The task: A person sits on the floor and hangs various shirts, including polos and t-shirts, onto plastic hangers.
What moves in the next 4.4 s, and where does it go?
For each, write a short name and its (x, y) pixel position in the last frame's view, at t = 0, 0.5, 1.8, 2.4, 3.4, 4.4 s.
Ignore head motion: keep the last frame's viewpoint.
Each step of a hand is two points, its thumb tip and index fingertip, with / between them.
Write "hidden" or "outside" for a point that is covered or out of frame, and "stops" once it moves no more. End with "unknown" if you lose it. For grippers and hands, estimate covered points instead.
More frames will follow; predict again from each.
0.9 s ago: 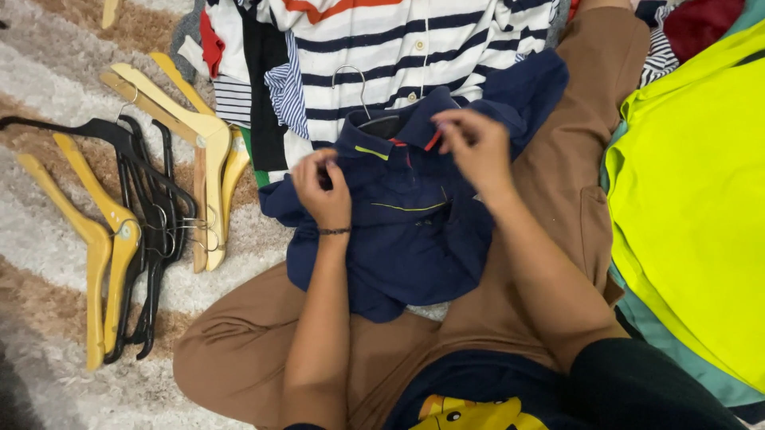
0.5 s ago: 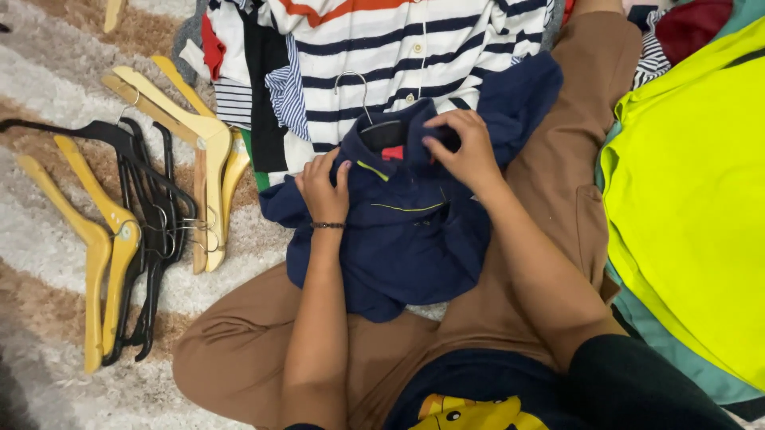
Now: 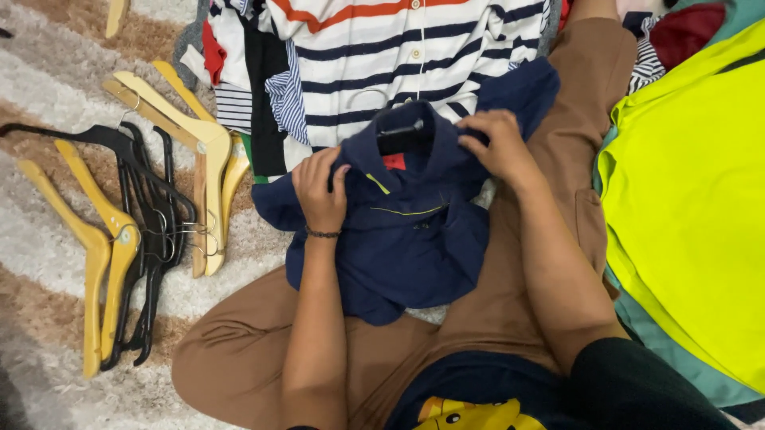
black plastic hanger with metal hook: (400, 136) (397, 101) (401, 107) stops
left hand: (348, 161)/(343, 147) (310, 170)/(307, 148) (436, 234)/(437, 230) (401, 172)/(397, 147) (380, 170)/(378, 140) (397, 178)/(404, 153)
right hand: (463, 143)/(459, 131) (487, 108)/(485, 88) (444, 133)/(457, 88) (424, 150)/(421, 138) (461, 120)/(465, 100) (423, 138)/(421, 123)

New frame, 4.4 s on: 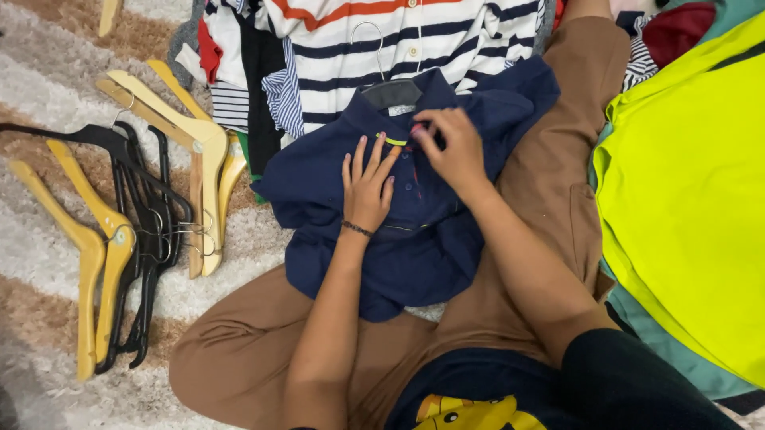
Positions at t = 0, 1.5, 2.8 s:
navy polo shirt: (404, 205) (407, 207) (430, 149)
black plastic hanger with metal hook: (391, 94) (391, 94) (564, 1)
left hand: (392, 175)/(399, 150) (399, 180)/(407, 175) (406, 158)/(348, 125)
right hand: (417, 134)/(415, 119) (456, 114)/(455, 100) (608, 78)/(614, 46)

